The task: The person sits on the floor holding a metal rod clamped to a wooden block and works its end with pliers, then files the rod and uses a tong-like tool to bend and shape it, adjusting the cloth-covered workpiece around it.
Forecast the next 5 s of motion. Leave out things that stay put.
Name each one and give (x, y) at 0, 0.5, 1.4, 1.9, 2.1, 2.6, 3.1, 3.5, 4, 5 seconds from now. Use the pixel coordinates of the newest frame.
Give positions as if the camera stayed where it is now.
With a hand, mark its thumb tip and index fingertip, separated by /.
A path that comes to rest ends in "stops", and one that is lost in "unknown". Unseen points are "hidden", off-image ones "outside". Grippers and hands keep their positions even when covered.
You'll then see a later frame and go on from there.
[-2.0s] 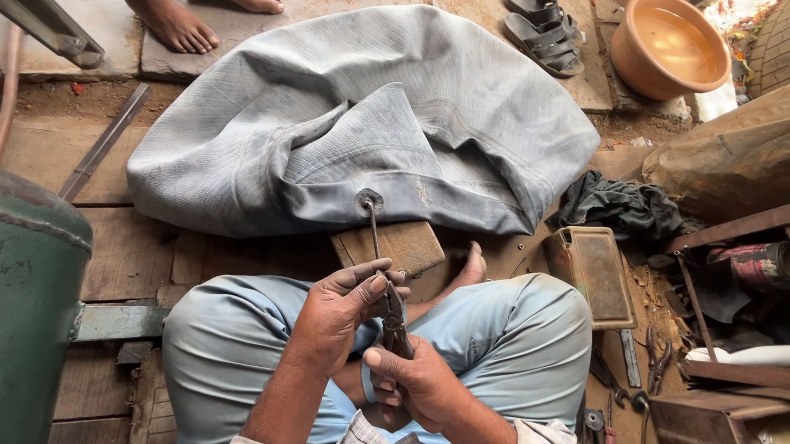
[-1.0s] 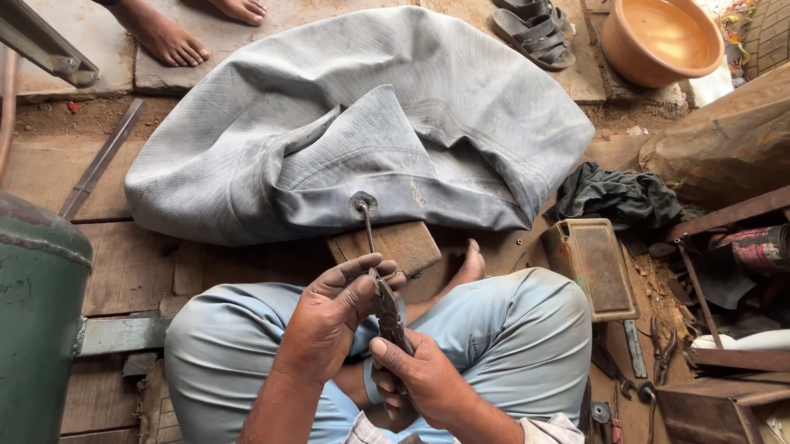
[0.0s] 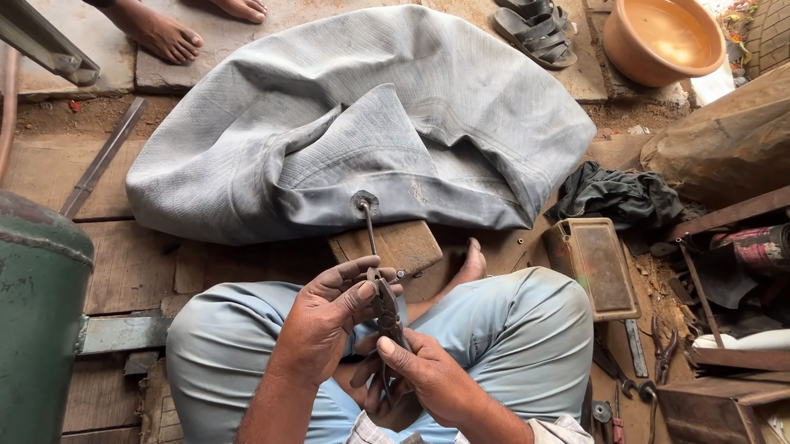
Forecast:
left hand: (367, 284)/(378, 262) (371, 290)/(379, 263) (378, 297)/(380, 267) (366, 282)/(377, 264) (367, 283)/(376, 264) (368, 285)/(375, 264) (367, 285)/(374, 264) (366, 285)/(372, 264) (365, 288)/(372, 263) (371, 294)/(374, 267)
right hand: (385, 339)/(360, 351) (383, 336)/(392, 360) (378, 342)/(387, 364) (389, 333)/(365, 355) (390, 331)/(363, 350) (385, 336)/(362, 353) (384, 334)/(358, 351) (383, 334)/(373, 364) (378, 338)/(389, 369) (381, 342)/(390, 368)

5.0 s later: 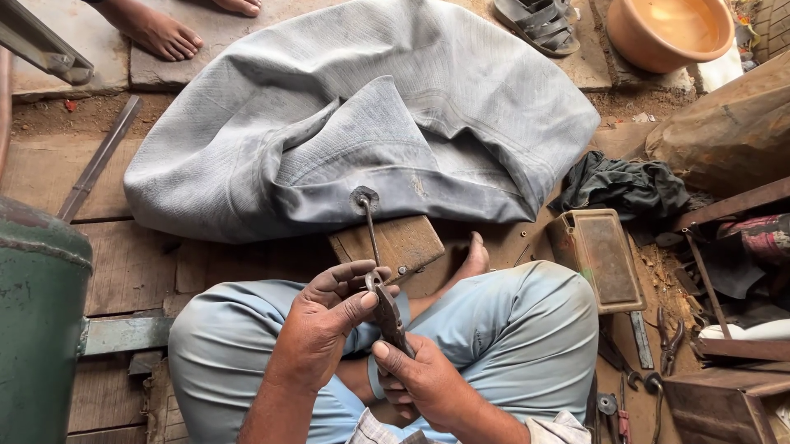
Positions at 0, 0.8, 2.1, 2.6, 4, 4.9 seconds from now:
metal pliers: (390, 321) (417, 326) (602, 283) stops
round metal washer: (372, 281) (342, 274) hidden hidden (358, 198) (367, 196)
left hand: (370, 295)/(373, 267) (318, 272)/(351, 258) (320, 231)/(326, 227) (356, 208)/(361, 201) (354, 209)/(353, 196) (361, 200)/(352, 196)
right hand: (381, 342)/(392, 367) (416, 341)/(389, 340) unknown

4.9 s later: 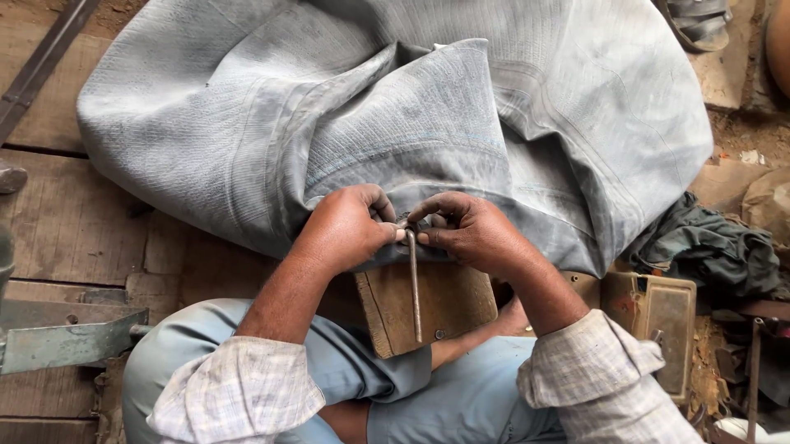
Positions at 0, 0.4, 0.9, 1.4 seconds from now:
right hand: (417, 238)/(411, 221) (416, 235)/(430, 217) (419, 237)/(440, 220) (416, 235)/(435, 221)

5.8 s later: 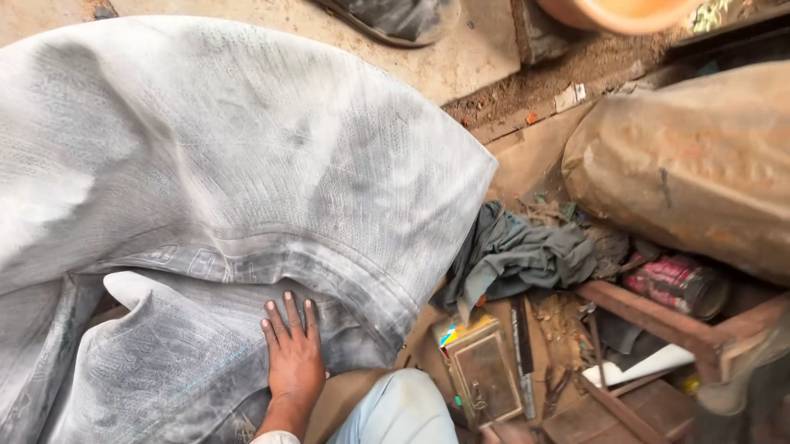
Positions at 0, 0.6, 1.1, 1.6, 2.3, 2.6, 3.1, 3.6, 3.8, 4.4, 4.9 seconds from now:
large gray inner tube: (185, 247) (189, 247) (211, 245) (247, 198) (219, 304) (241, 291) (191, 290) (145, 295) (135, 300) (116, 319) (113, 330)
flat-tipped steel tire lever: hidden hidden hidden outside outside outside outside (192, 416) outside outside outside
slim steel tire lever with looped end: hidden hidden hidden outside outside outside outside (248, 368) outside outside outside
left hand: (319, 361)/(306, 301) (314, 330)/(316, 286) (330, 321)/(330, 278) outside (153, 391)/(170, 383) (189, 390)/(210, 381) (145, 426)/(182, 402) outside/(109, 435) outside outside outside
right hand: (472, 409)/(479, 401) (363, 318)/(410, 266) (378, 310)/(425, 255) (402, 283)/(441, 221) (360, 183)/(374, 179) outside outside (310, 370)/(340, 340) outside outside outside

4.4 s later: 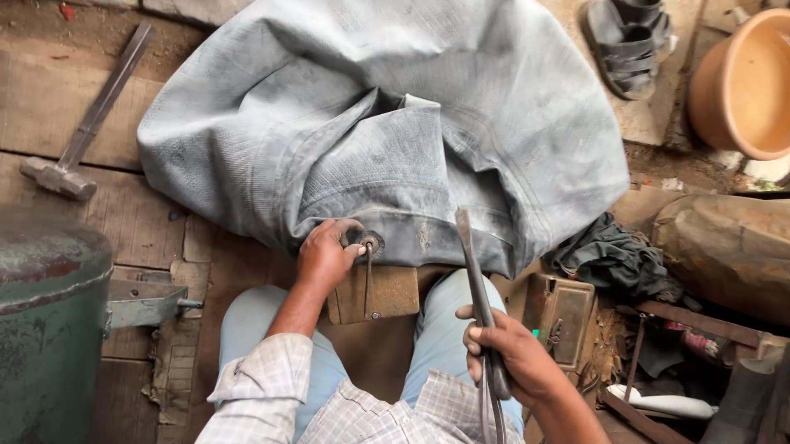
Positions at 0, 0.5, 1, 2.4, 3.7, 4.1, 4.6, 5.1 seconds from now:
large gray inner tube: (385, 123) (385, 127) (371, 125) (354, 127) (349, 136) (346, 141) (337, 134) (332, 138)
flat-tipped steel tire lever: (483, 308) (436, 223) (396, 182) (419, 254) (382, 221) (367, 221) (358, 208) (358, 216)
slim steel tire lever with looped end: (484, 364) (438, 249) (398, 180) (391, 200) stops
left hand: (362, 248)/(358, 228) (364, 243)/(360, 226) (366, 237)/(365, 227) (359, 277)/(361, 274) (355, 238)/(344, 234) (351, 239)/(345, 235) (353, 242)/(358, 230) (354, 240)/(360, 230)
right hand: (474, 325)/(461, 311) (427, 249)/(434, 235) (408, 220)/(413, 206) (448, 303)/(447, 275) (436, 266)/(431, 242) (425, 262)/(417, 240) (431, 243)/(416, 227) (419, 249)/(404, 232)

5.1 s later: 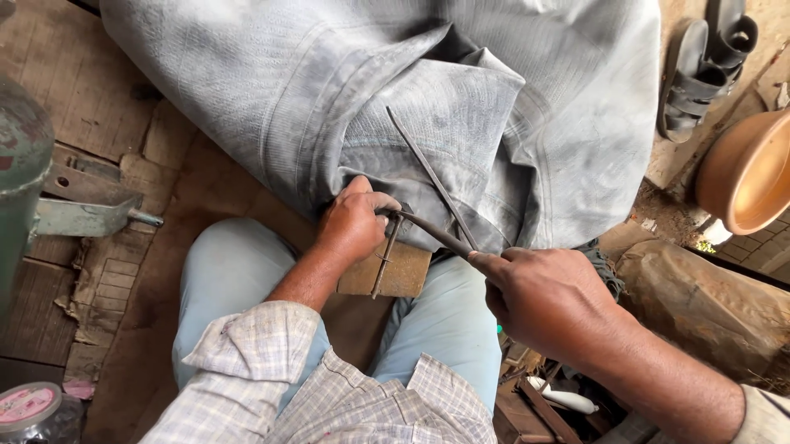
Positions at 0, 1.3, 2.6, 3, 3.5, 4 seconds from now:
large gray inner tube: (401, 86) (413, 93) (424, 90) (421, 88) (409, 97) (415, 98)
flat-tipped steel tire lever: (462, 249) (469, 257) (470, 283) (461, 290) (441, 298) (444, 288)
left hand: (385, 221)/(395, 211) (389, 216)/(377, 207) (393, 213)/(378, 205) (391, 213)/(378, 202) (376, 206)/(377, 199) (378, 207)/(380, 202)
right hand: (493, 285)/(471, 251) (495, 292)/(494, 274) (500, 325)/(492, 294) (486, 332)/(475, 299) (461, 338)/(463, 313) (466, 328)/(467, 302)

